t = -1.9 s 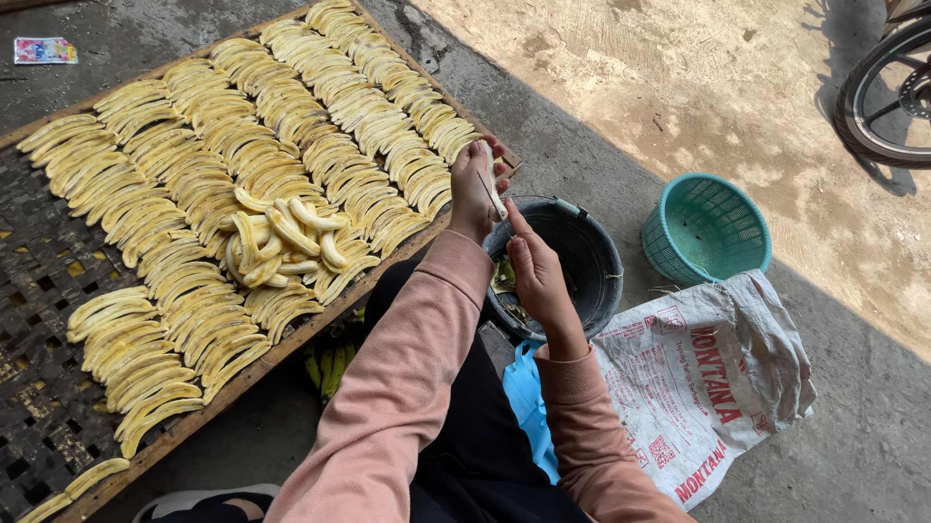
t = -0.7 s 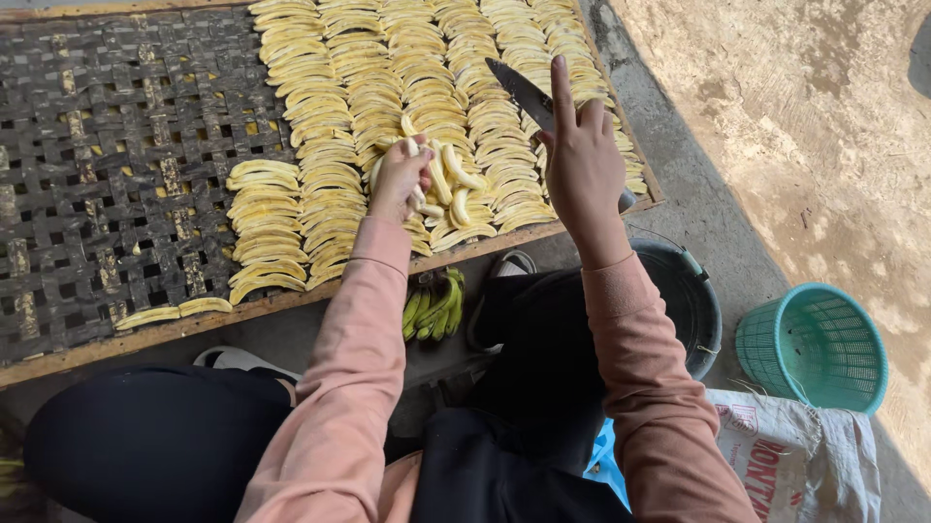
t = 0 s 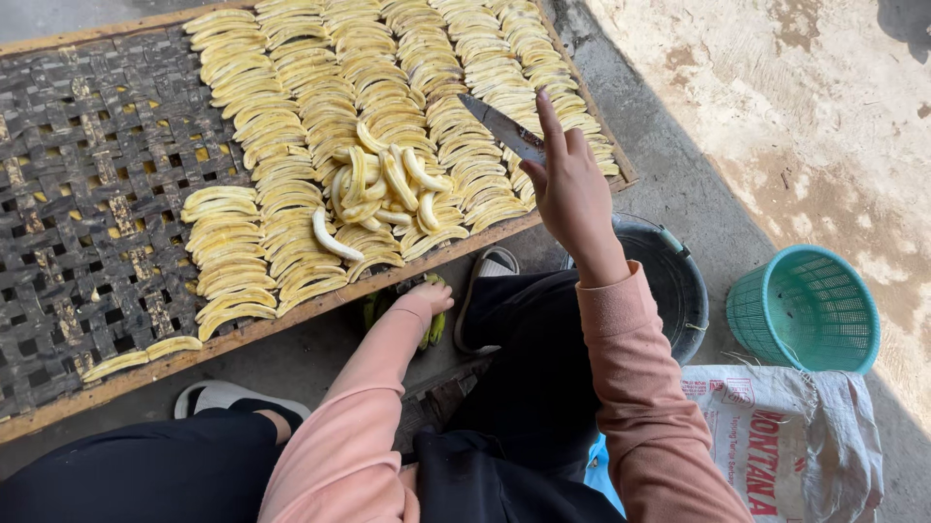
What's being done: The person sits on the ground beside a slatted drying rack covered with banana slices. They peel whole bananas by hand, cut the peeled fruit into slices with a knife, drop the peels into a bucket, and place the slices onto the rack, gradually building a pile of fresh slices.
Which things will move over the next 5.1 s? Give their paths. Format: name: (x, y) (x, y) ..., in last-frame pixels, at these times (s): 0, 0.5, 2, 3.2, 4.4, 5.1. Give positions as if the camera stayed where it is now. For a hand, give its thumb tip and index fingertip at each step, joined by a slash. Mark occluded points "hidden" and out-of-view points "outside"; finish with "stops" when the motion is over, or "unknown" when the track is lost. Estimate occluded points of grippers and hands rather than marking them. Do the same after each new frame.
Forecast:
kitchen knife: (516, 138) (590, 130) (669, 288) (740, 233) (790, 264) (603, 265)
banana: hidden (455, 259) (687, 172) (684, 214) (665, 246) (634, 206)
left hand: (444, 302)/(453, 299) (462, 260)/(461, 258) (638, 165)/(647, 135) (654, 203)/(664, 204) (660, 244)/(676, 212) (593, 147)/(613, 152)
right hand: (522, 167)/(546, 94) (590, 171)/(637, 111) (694, 277)/(668, 274) (718, 233)/(717, 223) (766, 249)/(756, 254) (605, 283)/(616, 241)

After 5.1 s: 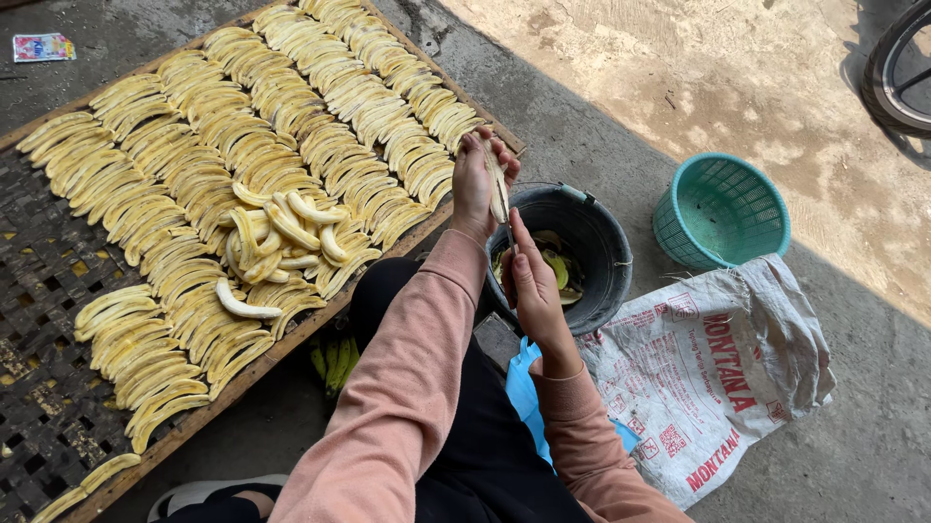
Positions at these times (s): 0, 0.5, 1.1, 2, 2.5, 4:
kitchen knife: (511, 240) (510, 235) (442, 213) (332, 178) (351, 159) (423, 184)
banana: (496, 182) (493, 185) (493, 190) (280, 288) (270, 306) (270, 306)
left hand: (469, 133)/(488, 132) (466, 133)/(486, 136) (471, 147)/(495, 145) (294, 256)/(263, 251) (405, 323)/(412, 308) (398, 208)/(399, 179)
right hand: (517, 255)/(516, 214) (513, 249)/(516, 210) (499, 207)/(503, 159) (357, 185)/(297, 135) (378, 188)/(363, 110) (438, 217)/(435, 181)

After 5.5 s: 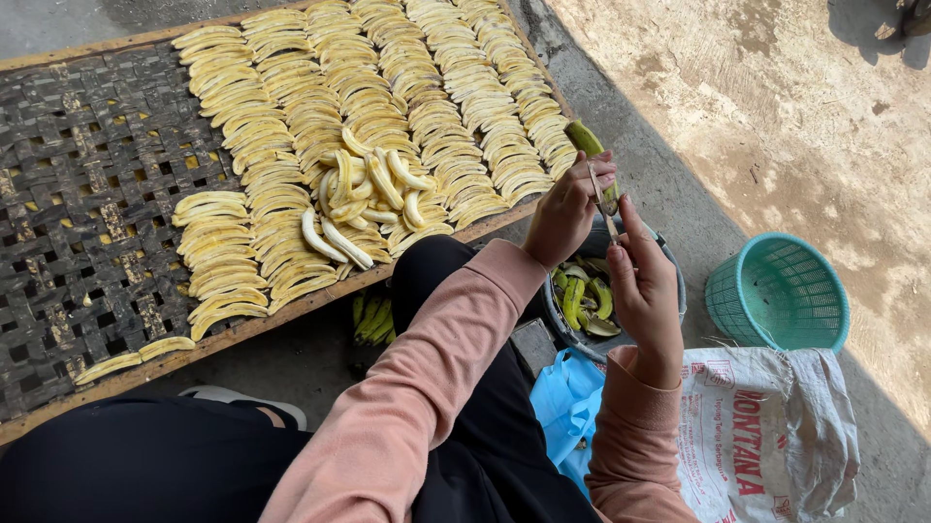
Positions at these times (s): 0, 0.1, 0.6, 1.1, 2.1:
kitchen knife: (605, 211) (610, 210) (651, 243) (612, 286) (662, 225)
green banana: (594, 160) (595, 161) (614, 185) (580, 188) (601, 245)
left hand: (603, 191)/(609, 185) (606, 194)/(612, 186) (614, 218)/(624, 202) (574, 172)/(584, 159) (622, 246)/(634, 224)
right hand: (614, 250)/(629, 202) (616, 247)/(630, 202) (668, 242)/(642, 217) (616, 268)/(623, 262) (635, 232)/(634, 230)

